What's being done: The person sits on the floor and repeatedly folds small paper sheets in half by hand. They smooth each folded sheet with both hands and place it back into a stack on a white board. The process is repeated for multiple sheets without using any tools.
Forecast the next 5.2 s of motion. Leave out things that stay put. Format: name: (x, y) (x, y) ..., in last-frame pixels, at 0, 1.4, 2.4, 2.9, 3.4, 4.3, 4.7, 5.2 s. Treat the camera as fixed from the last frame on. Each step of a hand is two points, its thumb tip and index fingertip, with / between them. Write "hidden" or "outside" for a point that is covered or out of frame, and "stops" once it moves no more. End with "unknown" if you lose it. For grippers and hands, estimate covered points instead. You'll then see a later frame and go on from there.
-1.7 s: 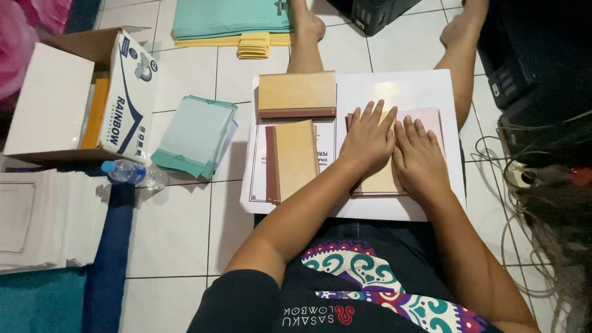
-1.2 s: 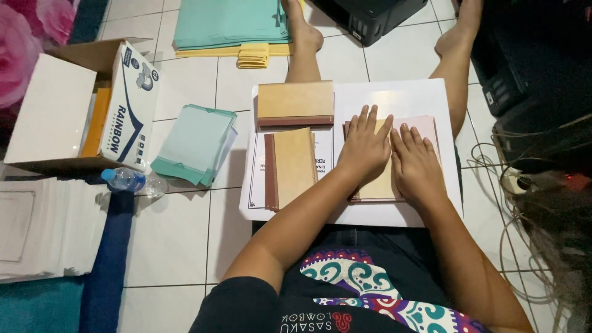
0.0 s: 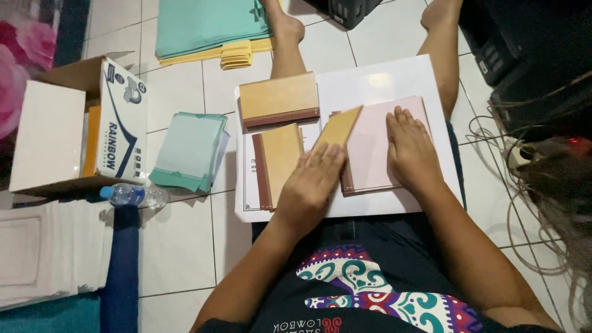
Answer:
tan and pink paper sheet with brown edge: (330, 148) (282, 165) stops
tan and pink paper sheet with brown edge: (379, 146) (379, 146) (373, 145) (372, 143) (362, 145) (357, 151) stops
left hand: (334, 172)/(348, 150) (389, 160)/(382, 131) (392, 146)/(385, 133) (382, 146)/(385, 131) (371, 148)/(356, 111) (374, 156)/(373, 125) stops
right hand: (394, 141)/(389, 115) (418, 151)/(435, 133) (400, 164)/(393, 143) (423, 148)/(433, 123) (382, 172)/(379, 145) (383, 141)/(371, 116) (378, 138)/(374, 114) (377, 152)/(377, 126)

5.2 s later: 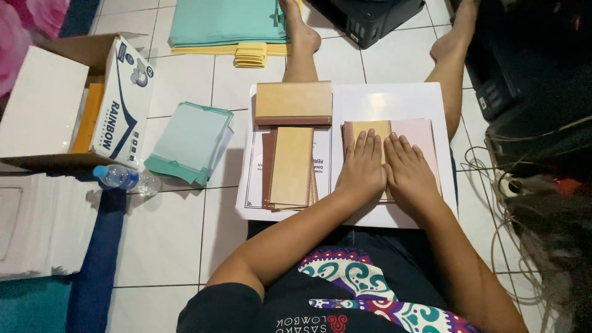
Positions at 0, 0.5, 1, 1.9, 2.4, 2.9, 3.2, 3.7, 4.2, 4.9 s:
right hand: (384, 165)/(385, 141) (382, 159)/(385, 135) (382, 150)/(384, 127) (383, 164)/(384, 140) (385, 170)/(386, 145) (381, 160)/(383, 136) (385, 148)/(386, 124) (385, 150)/(387, 127) (385, 154)/(387, 130) (380, 149)/(383, 126)

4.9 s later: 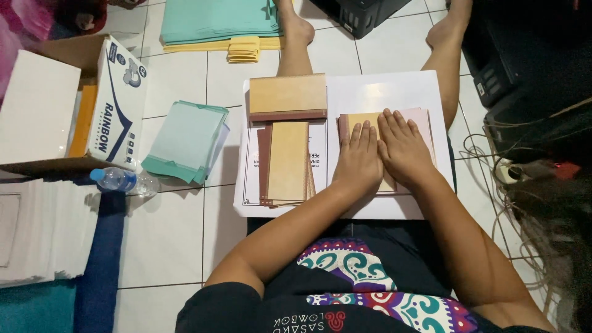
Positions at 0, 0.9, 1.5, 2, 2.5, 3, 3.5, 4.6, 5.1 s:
tan and pink paper sheet with brown edge: (367, 153) (370, 154) (371, 154) (374, 155) (375, 163) (374, 177) (374, 176) (290, 164) (290, 167)
left hand: (375, 156)/(375, 130) (387, 140)/(397, 116) (386, 137)/(390, 114) (386, 138)/(391, 116) (380, 154)/(390, 129) (377, 228)/(397, 175) (373, 215)/(398, 186) (298, 203)/(309, 171) (308, 195)/(303, 168)
right hand: (377, 140)/(380, 117) (387, 185)/(390, 157) (401, 179)/(391, 155) (390, 156)/(391, 136) (399, 150)/(395, 130) (397, 152)/(394, 130) (410, 151)/(418, 120) (401, 156)/(398, 133) (319, 156)/(314, 132)

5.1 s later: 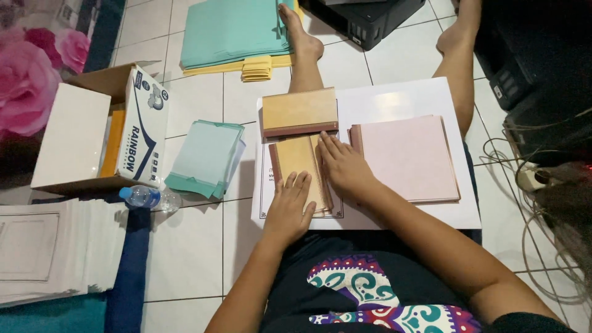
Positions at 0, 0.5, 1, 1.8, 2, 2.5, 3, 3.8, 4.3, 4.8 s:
tan and pink paper sheet with brown edge: (403, 160) (403, 160) (403, 160) (403, 160) (403, 160) (397, 158) (398, 151) (385, 157) (373, 158) (377, 159)
left hand: (315, 204)/(310, 178) (314, 203)/(310, 177) (314, 204)/(313, 177) (385, 170)/(384, 162) (407, 174)/(408, 147) (409, 182)/(401, 153) (400, 154)/(392, 176) (390, 169)/(387, 170) (387, 163)/(388, 137) (385, 162)/(386, 136)
right hand: (325, 165)/(320, 141) (315, 178)/(310, 153) (315, 171)/(313, 145) (435, 69)/outside (439, 133)/(449, 113) (436, 168)/(449, 150) (409, 178)/(401, 164) (398, 177)/(403, 150) (389, 160)/(390, 136) (388, 159)/(390, 135)

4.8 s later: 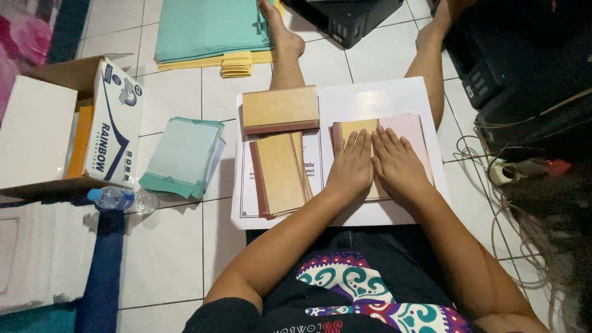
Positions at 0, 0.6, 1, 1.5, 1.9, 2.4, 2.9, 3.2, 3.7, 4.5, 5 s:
tan and pink paper sheet with brown edge: (361, 161) (367, 160) stops
right hand: (372, 158)/(374, 134) (374, 161)/(375, 135) (373, 161)/(374, 135) (373, 161)/(375, 136) (374, 161)/(375, 136) (374, 162)/(375, 136) (373, 161)/(375, 136) (373, 161)/(375, 136) (372, 161)/(373, 136) (374, 161)/(375, 135) (383, 165)/(379, 136)

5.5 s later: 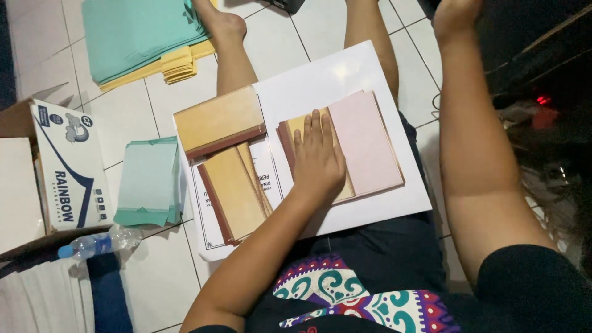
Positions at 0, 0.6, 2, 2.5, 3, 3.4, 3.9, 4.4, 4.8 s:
left hand: (338, 150)/(324, 117) (343, 154)/(327, 118) (346, 146)/(328, 111) (346, 146)/(328, 111) (347, 147)/(328, 111) (347, 145)/(329, 109) (347, 146)/(329, 109) (344, 144)/(338, 112) (336, 147)/(335, 119)
right hand: (417, 8)/outside (468, 8)/outside (443, 49)/(445, 49) (436, 61)/(446, 59) (403, 69)/(438, 15) (388, 69)/(403, 37) (399, 76)/(405, 77) (359, 157)/(349, 126) (354, 147)/(353, 118)

